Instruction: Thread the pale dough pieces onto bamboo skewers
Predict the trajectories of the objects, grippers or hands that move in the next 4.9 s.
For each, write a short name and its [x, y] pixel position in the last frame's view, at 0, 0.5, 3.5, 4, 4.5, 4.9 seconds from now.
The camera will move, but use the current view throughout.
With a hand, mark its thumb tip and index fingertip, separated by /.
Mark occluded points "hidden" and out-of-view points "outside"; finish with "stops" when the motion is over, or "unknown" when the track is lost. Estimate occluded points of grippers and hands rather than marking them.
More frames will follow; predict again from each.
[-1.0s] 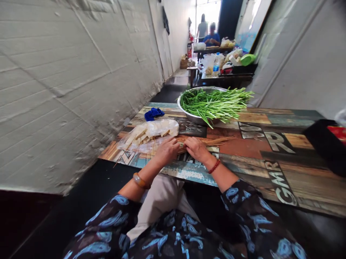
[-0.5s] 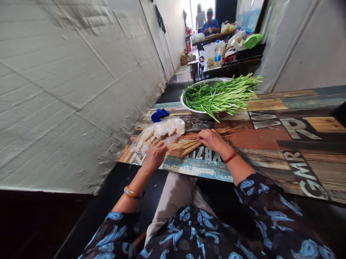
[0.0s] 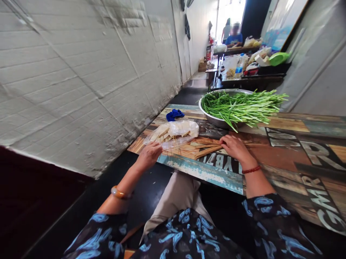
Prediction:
left hand: [163, 150]/[160, 156] [173, 153]/[170, 158] unknown
right hand: [223, 144]/[221, 144] [193, 159]/[186, 154] [204, 130]/[199, 125] [204, 132]/[199, 126] [204, 132]/[200, 127] [202, 135]/[199, 130]

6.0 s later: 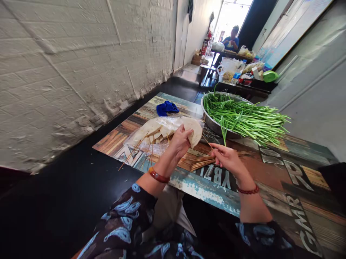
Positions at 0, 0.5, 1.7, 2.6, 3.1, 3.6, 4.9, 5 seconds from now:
thin bamboo skewer: [214, 150] [209, 151] [208, 155] [209, 158] stops
left hand: [196, 132]/[194, 125] [198, 129]/[198, 124] [200, 133]/[198, 123] [203, 133]/[201, 123] [202, 132]/[199, 124] [202, 134]/[199, 127] [204, 135]/[201, 128] [204, 135]/[202, 129]
right hand: [214, 151]/[209, 145] [209, 152]/[204, 149] [210, 158]/[202, 150] [208, 156]/[201, 149] [207, 155]/[201, 149] [206, 156]/[201, 149] [207, 154]/[201, 146] [207, 153]/[202, 146]

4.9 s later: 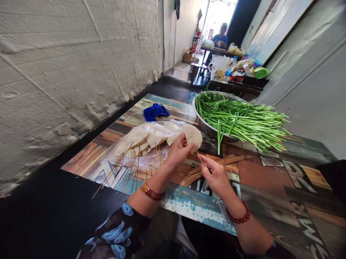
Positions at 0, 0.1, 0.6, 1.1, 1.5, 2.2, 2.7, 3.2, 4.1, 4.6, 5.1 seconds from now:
left hand: [198, 144]/[195, 135] [198, 144]/[195, 136] [196, 142]/[192, 134] [193, 141]/[193, 134] [191, 141]/[193, 135] [193, 142]/[194, 137] [195, 142]/[196, 137] [194, 142]/[196, 139] [195, 142]/[195, 140] stops
right hand: [203, 165]/[196, 155] [203, 164]/[197, 155] [204, 165]/[196, 154] [203, 164]/[196, 154] [203, 164]/[196, 155] [204, 165]/[199, 158] [203, 163]/[199, 163] [202, 162]/[200, 165] [203, 161]/[199, 161] stops

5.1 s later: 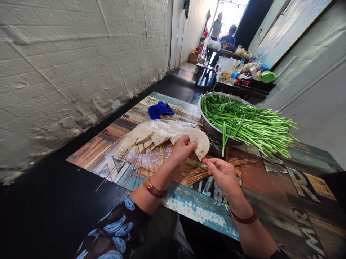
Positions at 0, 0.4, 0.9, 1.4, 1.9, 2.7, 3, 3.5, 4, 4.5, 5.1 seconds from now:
half-moon pale dough piece: [200, 143] [199, 144] [198, 144] [201, 145] [199, 146] [197, 148] [198, 148] [200, 149] [201, 146] [195, 146] [191, 143]
thin bamboo skewer: [208, 165] [207, 166] [207, 165] [208, 165] [205, 163] [205, 164] [204, 164] [205, 166] [205, 163] [201, 169] [197, 167]
left hand: [200, 143]/[198, 142] [200, 142]/[196, 136] [200, 144]/[196, 138] [202, 141]/[199, 138] [196, 137]/[196, 139] [192, 139]/[193, 141] [194, 140]/[195, 142] [196, 141]/[197, 144] [200, 140]/[201, 141] [192, 134]/[196, 133] [188, 131]/[192, 129]
right hand: [206, 161]/[202, 162] [206, 161]/[202, 163] [204, 160]/[201, 164] [204, 158]/[202, 163] [204, 161]/[199, 160] [204, 162]/[200, 160] [203, 162]/[199, 161] [202, 161]/[200, 165] [203, 159]/[199, 162] [199, 167]/[196, 174] [198, 171]/[197, 178]

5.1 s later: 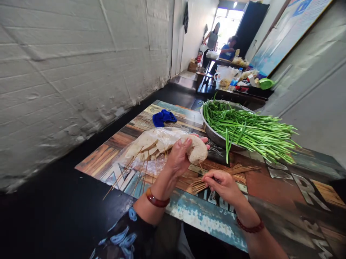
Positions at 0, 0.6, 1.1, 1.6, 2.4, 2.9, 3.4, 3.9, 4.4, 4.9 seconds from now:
half-moon pale dough piece: [197, 150] [197, 150] [198, 148] [196, 146] [211, 135] [189, 159] [164, 158] [162, 145] [167, 139] [167, 139]
thin bamboo skewer: [203, 173] [204, 173] [205, 173] [205, 171] [219, 164] [206, 187] [181, 185] [164, 163] [170, 165] [170, 165]
clear plastic bag: [154, 147] [154, 147] [154, 147] [154, 147] [154, 147] [169, 145] [172, 140] [172, 140] [166, 149] [166, 149]
left hand: [194, 139]/[198, 136] [195, 140]/[200, 141] [201, 143]/[204, 140] [203, 147]/[201, 139] [200, 152]/[197, 144] [158, 146]/[163, 136] [158, 121]/[159, 124] [158, 122]/[158, 125] [156, 145]/[159, 139] [203, 192]/[207, 189]
right hand: [204, 178]/[203, 185] [202, 175]/[201, 182] [203, 173]/[201, 178] [203, 178]/[201, 180] [218, 173]/[214, 171] [208, 203]/[203, 200] [177, 194]/[177, 196] [159, 158]/[159, 165] [193, 187]/[188, 181] [205, 181]/[201, 177]

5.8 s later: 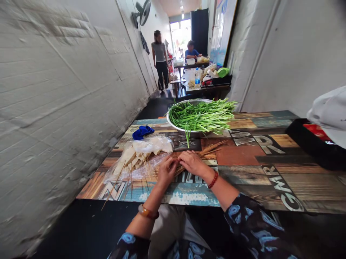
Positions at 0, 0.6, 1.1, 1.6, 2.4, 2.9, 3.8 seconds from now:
thin bamboo skewer: hidden hidden hidden hidden hidden [183, 165] [182, 154]
left hand: [177, 161]/[178, 164] [177, 163]/[177, 165] [176, 162]/[178, 164] [173, 166]/[173, 171] [148, 183]/[148, 187] [135, 183]/[137, 187] [157, 155]/[157, 158]
right hand: [180, 162]/[179, 162] [180, 164]/[178, 163] [177, 172]/[176, 163] [177, 167]/[177, 167] [181, 165]/[179, 166] [180, 164]/[177, 164] [183, 157]/[180, 152]

